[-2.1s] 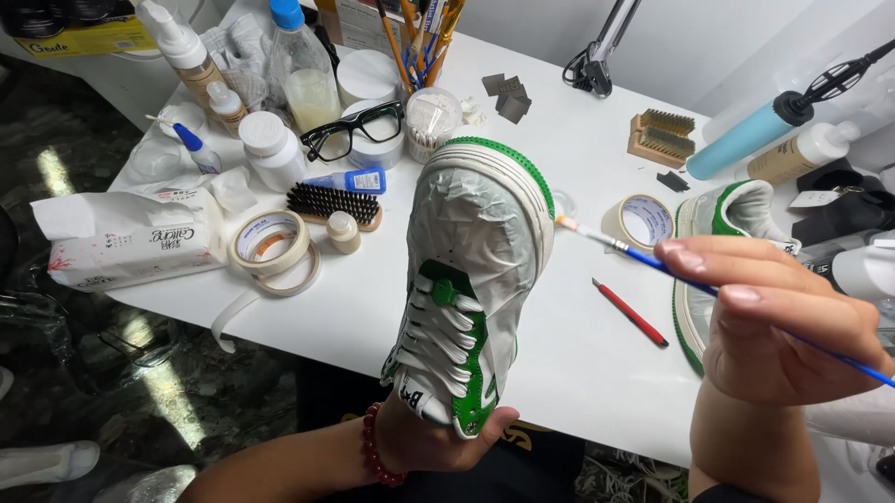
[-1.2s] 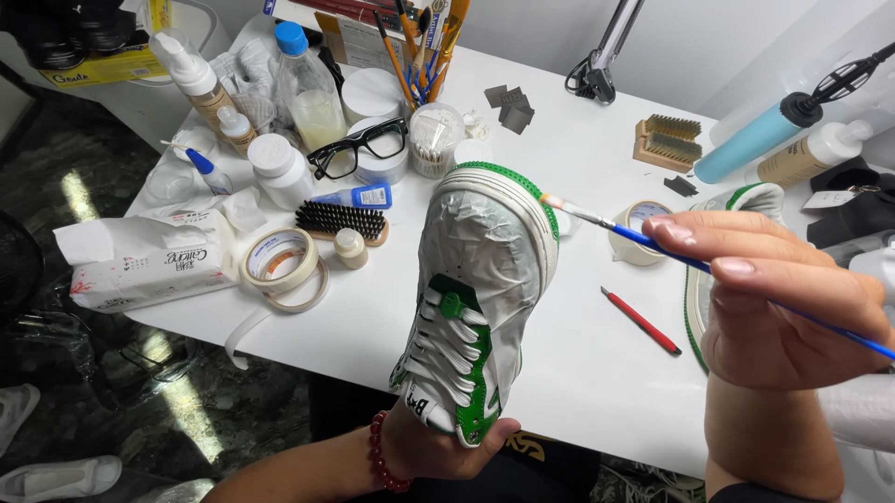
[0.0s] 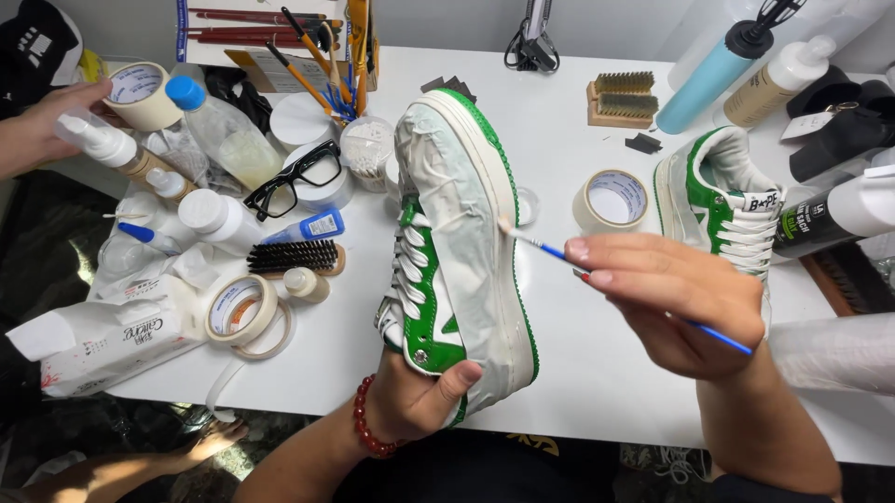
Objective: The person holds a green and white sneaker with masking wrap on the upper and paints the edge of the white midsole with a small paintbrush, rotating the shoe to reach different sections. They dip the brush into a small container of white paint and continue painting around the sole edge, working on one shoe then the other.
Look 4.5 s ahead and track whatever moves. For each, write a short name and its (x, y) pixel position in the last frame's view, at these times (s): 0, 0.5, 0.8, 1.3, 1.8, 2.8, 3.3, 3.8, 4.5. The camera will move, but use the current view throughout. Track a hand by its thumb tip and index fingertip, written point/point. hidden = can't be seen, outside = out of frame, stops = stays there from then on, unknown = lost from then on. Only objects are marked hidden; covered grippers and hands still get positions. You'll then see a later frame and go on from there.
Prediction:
green and white sneaker with masking tape: (456, 254) (477, 216) (471, 215) (464, 208) (463, 209) (464, 205) (461, 201) (456, 203) (452, 201)
small blue paintbrush: (625, 286) (616, 325) (591, 316) (593, 309) (622, 290) (591, 309) (576, 329) (570, 358) (566, 360)
left hand: (475, 364)/(478, 340) (459, 295)/(444, 310) (452, 279)/(442, 297) (449, 271)/(456, 266) (446, 274)/(438, 283) (449, 282)/(448, 280) (446, 275)/(451, 264) (439, 275)/(437, 286) (437, 267)/(434, 287)
right hand: (597, 274)/(598, 262) (590, 321)/(589, 303) (567, 313)/(562, 295) (564, 308)/(559, 276) (609, 292)/(589, 288) (566, 302)/(561, 290) (540, 320)/(542, 310) (531, 348)/(533, 333) (527, 347)/(532, 332)

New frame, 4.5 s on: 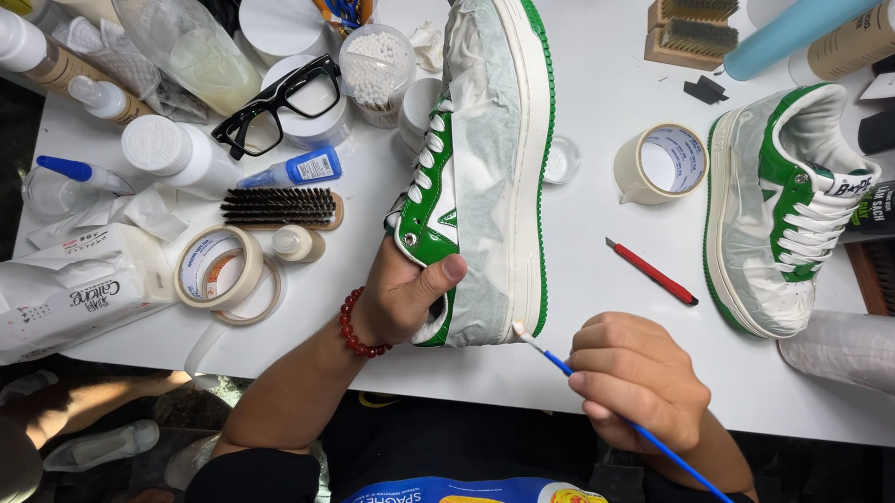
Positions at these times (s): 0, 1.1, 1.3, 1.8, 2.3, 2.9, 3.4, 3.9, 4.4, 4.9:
green and white sneaker with masking tape: (481, 170) (485, 170) (492, 172) (490, 166) (487, 168) (491, 174) (499, 180) (522, 206) (520, 207) (504, 199)
small blue paintbrush: (626, 418) (661, 386) (654, 345) (652, 347) (673, 303) (694, 236) (690, 236) (778, 185) (782, 224) (727, 259)
left hand: (458, 261)/(449, 277) (461, 268)/(461, 267) (465, 277)/(448, 286) (465, 268)/(451, 275) (464, 269)/(457, 271) (457, 276)/(463, 255) (456, 271)/(474, 204) (478, 315)/(501, 228) (479, 316)/(500, 231) (458, 299)/(480, 218)
right hand: (576, 395)/(579, 367) (628, 367)/(614, 345) (629, 327)/(626, 305) (622, 323)/(614, 302) (642, 280)/(633, 259) (663, 226)/(640, 213) (659, 224)/(636, 211) (776, 170)/(754, 151) (742, 193)/(727, 175) (676, 228)/(667, 210)

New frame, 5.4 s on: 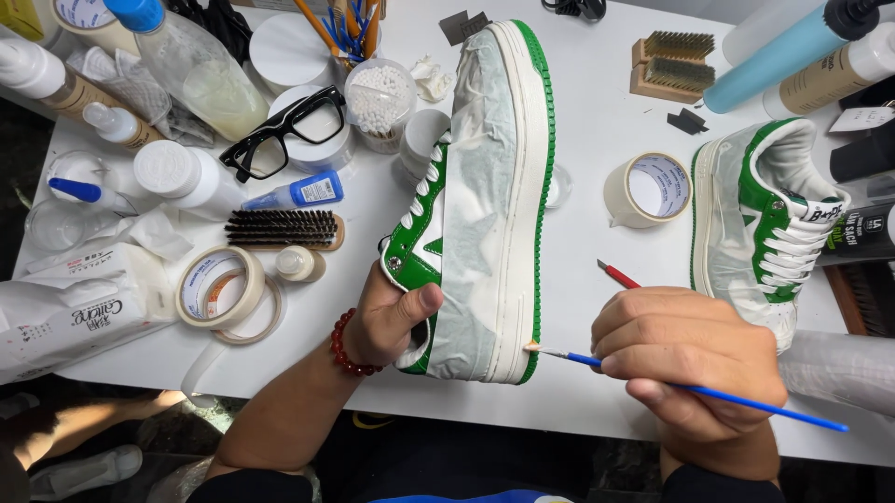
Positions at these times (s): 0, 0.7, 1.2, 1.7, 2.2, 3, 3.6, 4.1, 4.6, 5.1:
green and white sneaker with masking tape: (478, 210) (501, 157) (505, 165) (509, 204) (503, 197) (502, 182) (507, 183) (501, 178) (516, 180) (472, 161)
small blue paintbrush: (685, 386) (713, 445) (698, 442) (743, 361) (746, 362) (684, 403) (680, 405) (655, 443) (718, 396) (643, 160)
left hand: (435, 291)/(427, 303) (493, 199)/(493, 221) (513, 175)/(514, 217) (533, 182)/(545, 217) (537, 196)/(525, 247) (548, 216)/(506, 281) (559, 221)/(522, 277) (552, 203)/(515, 259) (559, 190)/(534, 240) (462, 182)/(455, 213)
right hand: (618, 380)/(611, 357) (659, 406)/(656, 375) (689, 463)/(675, 410) (760, 364)/(713, 339) (791, 383)/(759, 333) (692, 420)/(688, 380) (686, 428)/(679, 387) (619, 430)/(637, 400) (714, 406)/(692, 366) (636, 149)/(628, 157)

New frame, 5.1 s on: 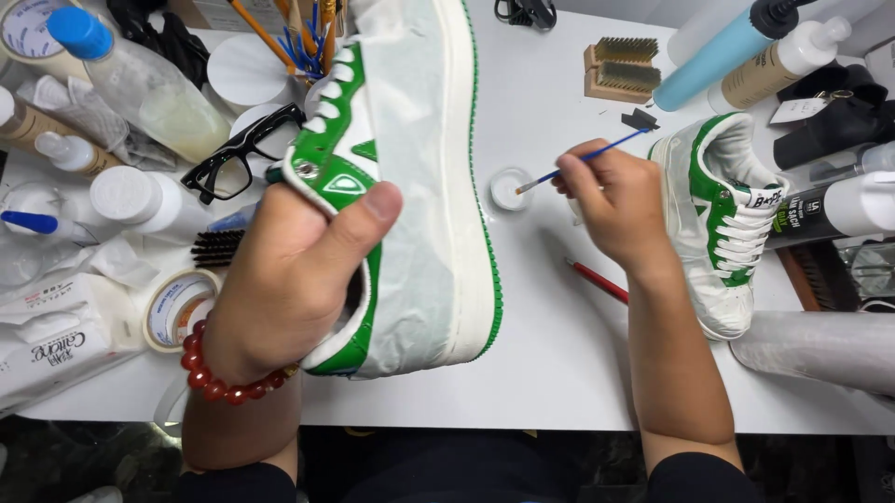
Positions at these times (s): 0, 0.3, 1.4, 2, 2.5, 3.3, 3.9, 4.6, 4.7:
green and white sneaker with masking tape: (396, 175) (373, 169) (379, 175) (411, 177) (412, 179) (422, 182) (444, 196) (456, 199) (455, 202)
small blue paintbrush: (585, 158) (543, 159) (572, 137) (699, 301) (626, 409) (595, 438) (694, 361) (686, 381) (646, 402)
left hand: (385, 196)/(387, 226) (346, 171)/(352, 105) (373, 186)/(383, 96) (404, 188)/(443, 150) (409, 194)/(433, 203) (427, 229)/(448, 219) (439, 260)/(475, 209) (459, 282)/(487, 213) (461, 281)/(486, 220)
right hand: (576, 148)/(570, 156) (530, 158)/(532, 162) (550, 141)/(553, 149) (762, 286)/(692, 283) (639, 425)/(647, 376) (605, 474)/(597, 410) (719, 348)/(671, 303) (681, 422)/(657, 356) (643, 398)/(627, 337)

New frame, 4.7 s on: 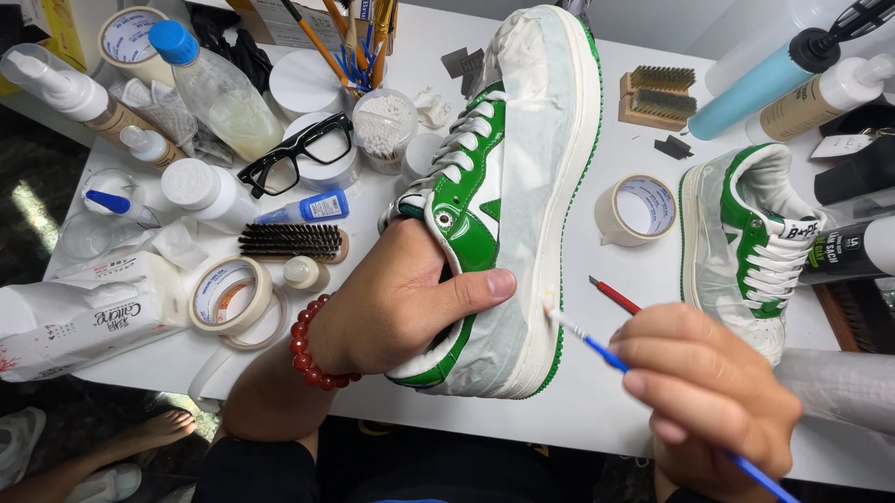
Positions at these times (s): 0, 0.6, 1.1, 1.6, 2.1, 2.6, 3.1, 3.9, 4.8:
green and white sneaker with masking tape: (505, 210) (506, 204) (504, 202) (494, 198) (479, 191) (477, 189) (481, 191) (491, 192) (515, 204)
small blue paintbrush: (674, 408) (664, 458) (665, 420) (626, 442) (587, 455) (628, 450) (692, 384) (648, 418) (679, 442)
left hand: (506, 281)/(530, 230) (507, 285)/(524, 248) (517, 286)/(522, 267) (514, 263)/(466, 296) (507, 233)/(508, 248) (490, 219)/(498, 237) (490, 213)/(512, 208) (499, 239)/(525, 204) (517, 294)/(527, 251)
right hand: (672, 402)/(659, 348) (616, 452)/(637, 431) (649, 428)/(665, 414) (609, 438)/(625, 424) (567, 472)/(587, 429) (605, 488)/(610, 432) (695, 410)/(662, 371) (625, 408)/(634, 361) (682, 454)/(650, 407)

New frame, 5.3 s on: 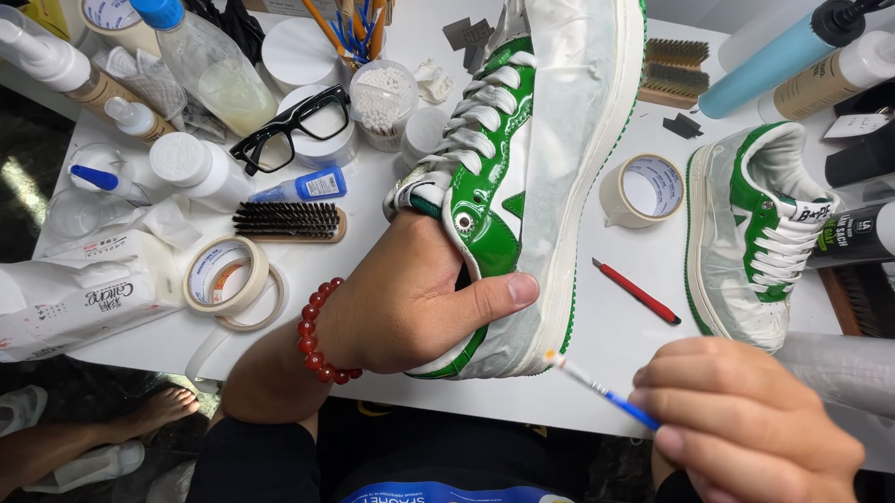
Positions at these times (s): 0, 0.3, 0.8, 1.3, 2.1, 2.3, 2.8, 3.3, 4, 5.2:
green and white sneaker with masking tape: (529, 189) (527, 184) (494, 169) (483, 164) (488, 171) (485, 173) (489, 170) (487, 169) (508, 181) (520, 169)
small blue paintbrush: (681, 442) (622, 456) (606, 455) (631, 447) (694, 416) (713, 408) (611, 443) (625, 452) (754, 283) (738, 438)
left hand: (526, 291)/(526, 262) (527, 285)/(520, 264) (495, 215)/(522, 185) (490, 191)/(487, 216) (495, 192)/(515, 197) (491, 192)/(516, 196) (501, 198)/(512, 204) (496, 192)/(513, 198) (506, 223)/(542, 183) (501, 224)/(539, 143)
right hand: (659, 456)/(649, 414) (623, 482)/(618, 431) (597, 492)/(604, 438) (615, 486)/(616, 431) (688, 440)/(664, 383) (771, 412)/(721, 355) (615, 482)/(619, 420) (607, 483)/(611, 424) (764, 291)/(713, 268) (728, 482)/(685, 400)

